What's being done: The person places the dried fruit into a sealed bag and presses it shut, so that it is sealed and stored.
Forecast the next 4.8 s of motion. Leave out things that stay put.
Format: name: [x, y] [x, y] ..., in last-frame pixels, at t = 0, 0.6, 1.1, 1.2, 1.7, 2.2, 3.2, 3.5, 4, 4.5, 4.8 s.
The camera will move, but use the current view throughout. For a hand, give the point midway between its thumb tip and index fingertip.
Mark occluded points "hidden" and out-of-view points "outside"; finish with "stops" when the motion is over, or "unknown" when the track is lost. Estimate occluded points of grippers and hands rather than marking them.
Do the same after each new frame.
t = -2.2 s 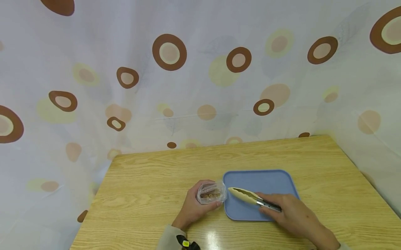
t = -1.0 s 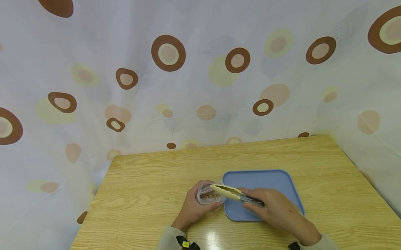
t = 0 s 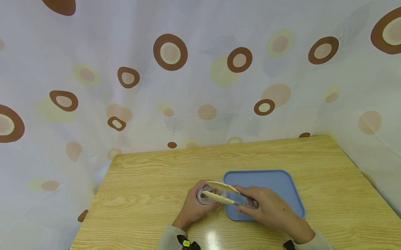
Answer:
metal tongs with cream-yellow tips: [236, 197] [247, 192] [259, 192] [262, 192] [280, 189] [300, 189] [321, 186] [321, 187] [327, 190] stops
right hand: [236, 195] [248, 189] [260, 187] [264, 187] [280, 184] [299, 182] [322, 181] [322, 183] [315, 174] [289, 177] [271, 183]

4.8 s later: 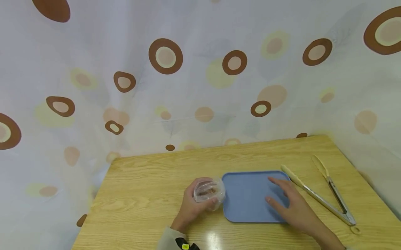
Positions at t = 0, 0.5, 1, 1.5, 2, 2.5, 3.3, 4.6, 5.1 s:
clear zip bag containing dried fruit: [209, 192] [221, 200] [222, 204] [224, 207] [234, 204] [244, 198] [245, 189] [244, 191] [242, 195]
left hand: [219, 187] [230, 193] [230, 196] [232, 195] [241, 203] [239, 203] [236, 206] [228, 183] [226, 187]
right hand: [269, 184] [244, 184] [240, 188] [241, 192] [249, 180] [261, 174] [267, 161] [261, 169] [262, 169]

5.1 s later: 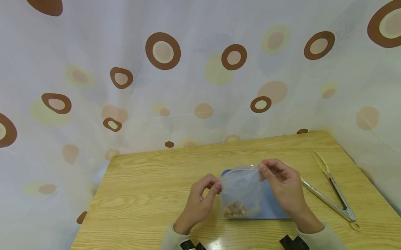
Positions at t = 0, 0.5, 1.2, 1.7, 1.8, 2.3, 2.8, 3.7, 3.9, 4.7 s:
clear zip bag containing dried fruit: [241, 192] [235, 184] [233, 182] [231, 180] [231, 180] [230, 180] [230, 184] stops
left hand: [225, 184] [218, 181] [216, 179] [214, 177] [214, 177] [211, 176] [205, 176] [205, 170] stops
right hand: [262, 166] [252, 195] [253, 191] [253, 191] [253, 191] [254, 195] [260, 202] [253, 206] stops

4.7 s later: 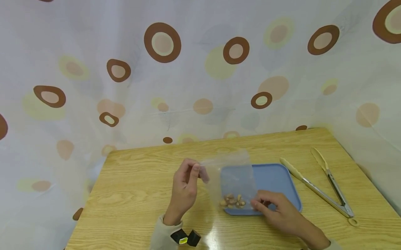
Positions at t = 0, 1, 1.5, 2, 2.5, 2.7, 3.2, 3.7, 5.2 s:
clear zip bag containing dried fruit: [231, 181] [232, 186] [234, 185] [239, 188] [236, 191] [233, 187] [237, 191] [239, 191] [239, 200]
left hand: [205, 167] [216, 171] [214, 172] [219, 174] [217, 174] [214, 175] [217, 175] [220, 176] [232, 187]
right hand: [256, 203] [251, 181] [252, 174] [256, 173] [255, 174] [256, 174] [258, 173] [253, 177] [245, 187]

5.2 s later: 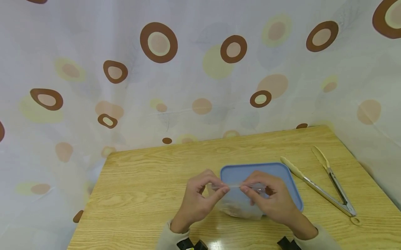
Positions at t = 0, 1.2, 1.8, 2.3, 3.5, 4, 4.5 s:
clear zip bag containing dried fruit: [239, 201] [239, 206] [237, 201] [233, 194] [209, 202] [201, 191] [202, 192]
left hand: [231, 187] [237, 193] [229, 190] [215, 186] [191, 183] [188, 167] [187, 167]
right hand: [245, 187] [241, 194] [246, 191] [255, 184] [233, 181] [219, 166] [229, 165]

